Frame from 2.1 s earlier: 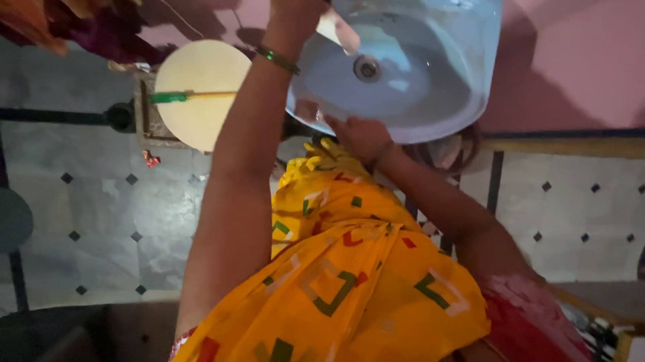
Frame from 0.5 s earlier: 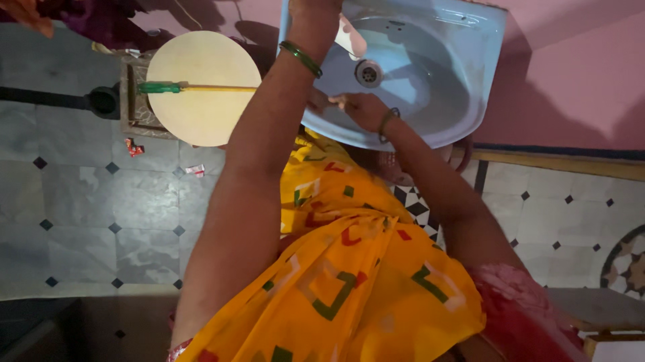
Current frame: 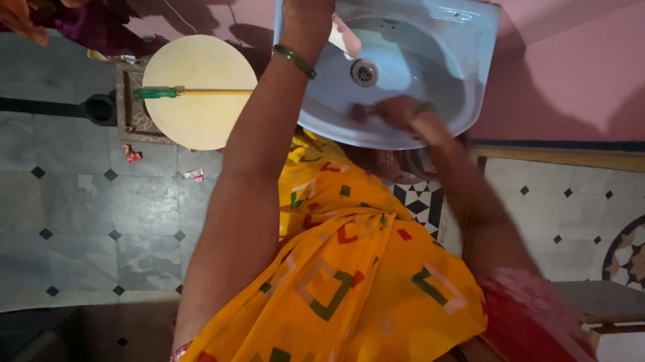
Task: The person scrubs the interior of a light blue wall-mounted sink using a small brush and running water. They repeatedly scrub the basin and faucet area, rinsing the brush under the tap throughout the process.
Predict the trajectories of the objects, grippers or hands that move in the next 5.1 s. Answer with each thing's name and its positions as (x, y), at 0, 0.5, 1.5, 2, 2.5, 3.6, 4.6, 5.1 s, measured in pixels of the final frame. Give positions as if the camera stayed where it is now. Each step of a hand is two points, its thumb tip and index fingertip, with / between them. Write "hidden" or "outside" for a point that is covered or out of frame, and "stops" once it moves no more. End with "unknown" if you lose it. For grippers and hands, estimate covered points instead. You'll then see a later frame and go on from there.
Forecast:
small scrub brush with orange bristles and dark handle: (371, 111) (434, 95) (327, 81) (426, 43) (344, 61) (340, 73) (423, 99) (387, 98)
left hand: (325, 10)/(327, 5) (326, 10)/(326, 7) (327, 5)/outside (324, 7)/outside (324, 5)/outside (325, 6)/outside (318, 5)/outside (331, 8)/outside
right hand: (368, 113)/(368, 113) (412, 96)/(426, 96) (348, 98)/(344, 92) (433, 59)/(427, 57) (368, 72)/(364, 67) (358, 87)/(354, 80) (423, 91)/(427, 90) (386, 100)/(383, 98)

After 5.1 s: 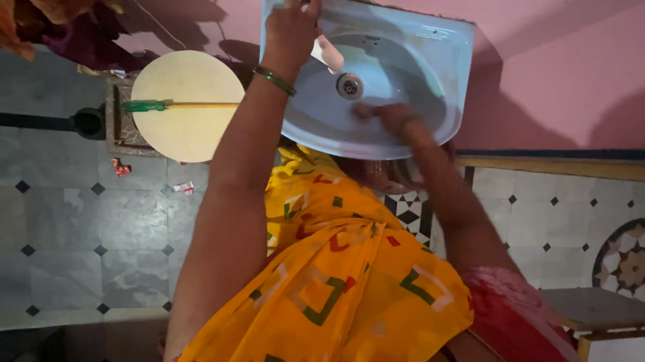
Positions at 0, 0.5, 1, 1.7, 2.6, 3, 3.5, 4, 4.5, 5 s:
small scrub brush with orange bristles and dark handle: (373, 112) (316, 97) (323, 91) (371, 123) (316, 102) (398, 92) (367, 116) (315, 103) (389, 96) (376, 83)
right hand: (372, 113)/(369, 111) (334, 105)/(322, 94) (341, 102)/(337, 92) (371, 125)/(366, 124) (326, 109)/(319, 99) (388, 87)/(390, 86) (378, 115)/(366, 117) (332, 116)/(323, 103) (380, 96)/(383, 95) (380, 95)/(376, 88)

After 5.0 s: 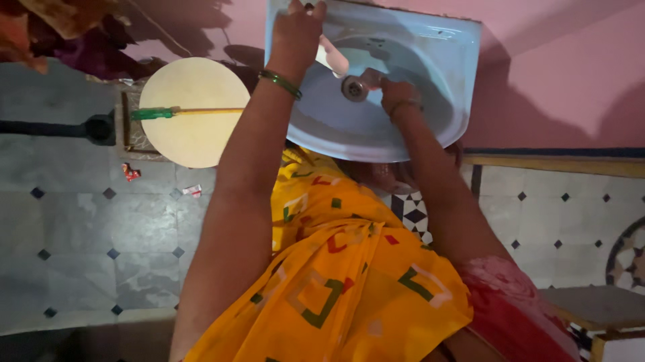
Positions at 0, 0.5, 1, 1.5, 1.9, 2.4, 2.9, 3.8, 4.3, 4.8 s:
small scrub brush with orange bristles and dark handle: (380, 82) (350, 111) (345, 41) (450, 61) (377, 67) (342, 23) (458, 55) (461, 132) (455, 110) (440, 81)
right hand: (384, 94)/(380, 87) (367, 117)/(356, 109) (362, 67)/(354, 39) (446, 74)/(447, 71) (386, 87)/(381, 75) (360, 47)/(354, 21) (438, 68)/(440, 52) (459, 147)/(465, 130) (452, 128)/(454, 110) (451, 93)/(435, 77)

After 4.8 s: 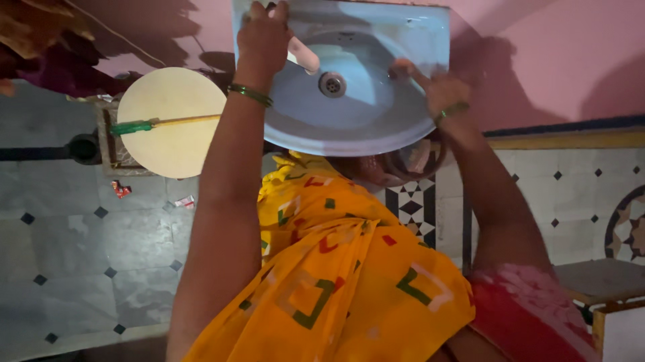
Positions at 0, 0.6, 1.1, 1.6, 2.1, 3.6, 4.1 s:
small scrub brush with orange bristles and dark handle: (414, 74) (431, 67) (355, 57) (343, 59) (384, 80) (311, 114) (337, 106)
left hand: (290, 32)/(282, 10) (293, 33)/(284, 13) (290, 33)/(283, 8) (293, 35)/(283, 11) (293, 33)/(283, 7) (293, 31)/(285, 30) (295, 31)/(286, 18)
right hand: (426, 86)/(409, 70) (441, 79)/(422, 67) (364, 64)/(348, 57) (340, 73)/(350, 72) (383, 83)/(382, 77) (328, 119)/(316, 110) (349, 107)/(341, 102)

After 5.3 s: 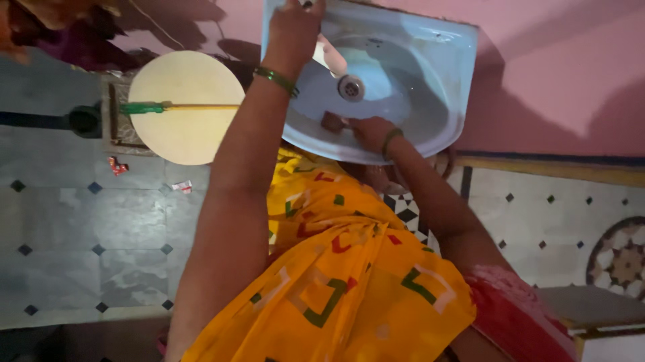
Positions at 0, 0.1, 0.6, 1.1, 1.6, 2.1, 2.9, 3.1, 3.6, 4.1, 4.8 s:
small scrub brush with orange bristles and dark handle: (344, 124) (360, 104) (396, 35) (388, 37) (453, 34) (398, 44) (421, 148) (458, 127) (372, 62) (366, 121) (368, 82)
left hand: (312, 28)/(314, 12) (312, 31)/(314, 12) (311, 26)/(315, 9) (309, 29)/(315, 10) (305, 30)/(316, 6) (307, 37)/(318, 10) (323, 24)/(315, 14) (324, 30)/(318, 11) stops
right hand: (352, 124)/(349, 124) (370, 104)/(363, 101) (401, 57)/(396, 41) (384, 58)/(385, 37) (444, 53)/(441, 36) (392, 63)/(392, 42) (400, 160)/(398, 139) (439, 121)/(436, 125) (368, 66)/(375, 68) (364, 126)/(357, 121) (378, 94)/(375, 90)

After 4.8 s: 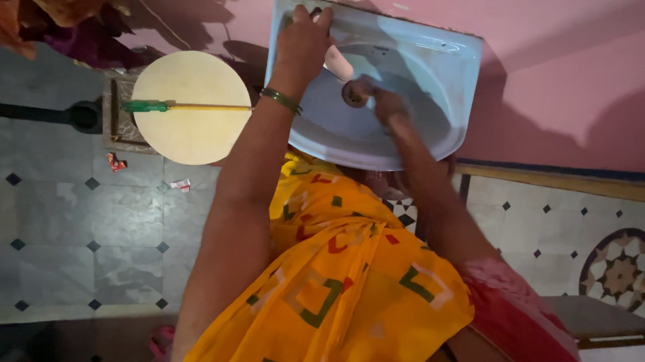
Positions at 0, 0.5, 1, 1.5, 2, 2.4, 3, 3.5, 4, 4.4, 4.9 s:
small scrub brush with orange bristles and dark handle: (371, 90) (397, 112) (356, 92) (397, 119) (397, 119) (397, 119) (397, 119) (379, 107) (370, 99) (390, 128) (322, 129)
left hand: (330, 38)/(323, 14) (332, 41)/(323, 13) (325, 43)/(304, 2) (328, 91)/(328, 81) (351, 93)/(353, 86) (350, 90)/(342, 81) (316, 70)/(314, 51) (338, 40)/(323, 9) (320, 36)/(321, 16) (320, 35)/(305, 11) (304, 36)/(299, 5)
right hand: (379, 100)/(375, 96) (399, 117)/(396, 115) (349, 93)/(348, 92) (349, 70)/(344, 67) (427, 75)/(422, 78) (356, 69)/(345, 70) (389, 42)/(379, 38) (380, 114)/(385, 111) (368, 102)/(368, 95) (391, 125)/(395, 121) (336, 132)/(328, 124)

